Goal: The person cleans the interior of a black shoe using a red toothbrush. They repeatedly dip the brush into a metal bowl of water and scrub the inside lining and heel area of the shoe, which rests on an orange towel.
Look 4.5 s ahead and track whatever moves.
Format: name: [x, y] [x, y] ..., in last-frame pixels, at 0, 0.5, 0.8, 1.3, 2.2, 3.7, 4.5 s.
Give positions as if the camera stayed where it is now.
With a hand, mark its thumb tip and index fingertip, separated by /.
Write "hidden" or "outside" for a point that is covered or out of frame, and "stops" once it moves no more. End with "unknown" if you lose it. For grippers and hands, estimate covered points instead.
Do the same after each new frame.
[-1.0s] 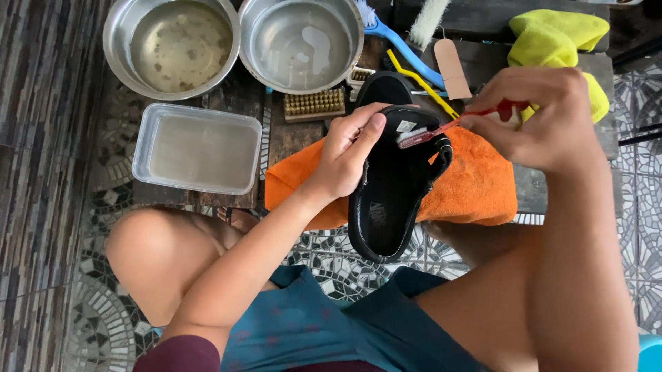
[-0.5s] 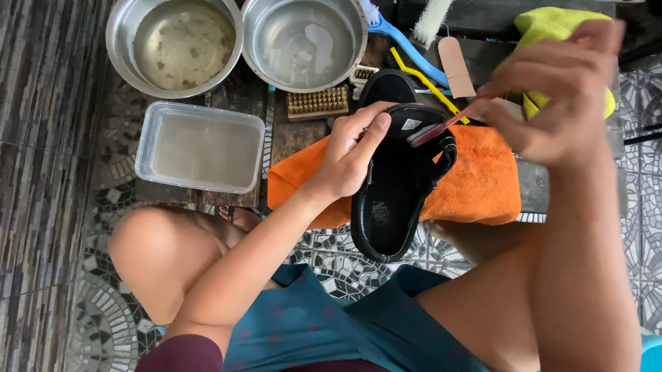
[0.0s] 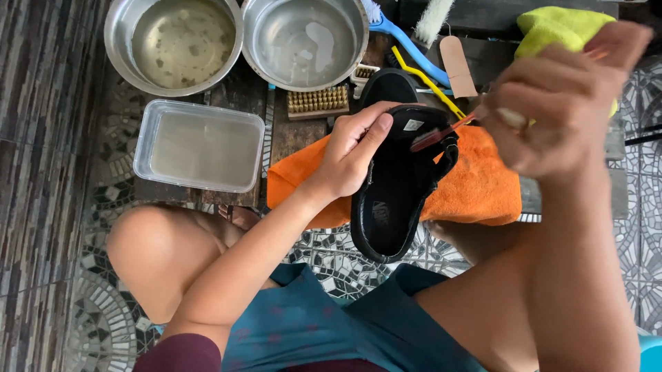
black shoe: [396, 167] [397, 168] [396, 166] [401, 165] [394, 164] [427, 158] [379, 130]
red toothbrush: [471, 118] [567, 73] [542, 98] [473, 133] [492, 133] [500, 159] [435, 183]
left hand: [389, 117]/[421, 110] [390, 120]/[421, 116] [380, 114]/[409, 122] [403, 139]/[412, 116] [361, 122]/[347, 123] [409, 176]/[390, 136] [377, 150]/[355, 82]
right hand: [483, 92]/[502, 118] [596, 58]/[591, 60] [557, 82]/[538, 95] [445, 157]/[467, 123] [514, 149]/[496, 129] [498, 155]/[513, 162] [439, 183]/[460, 192]

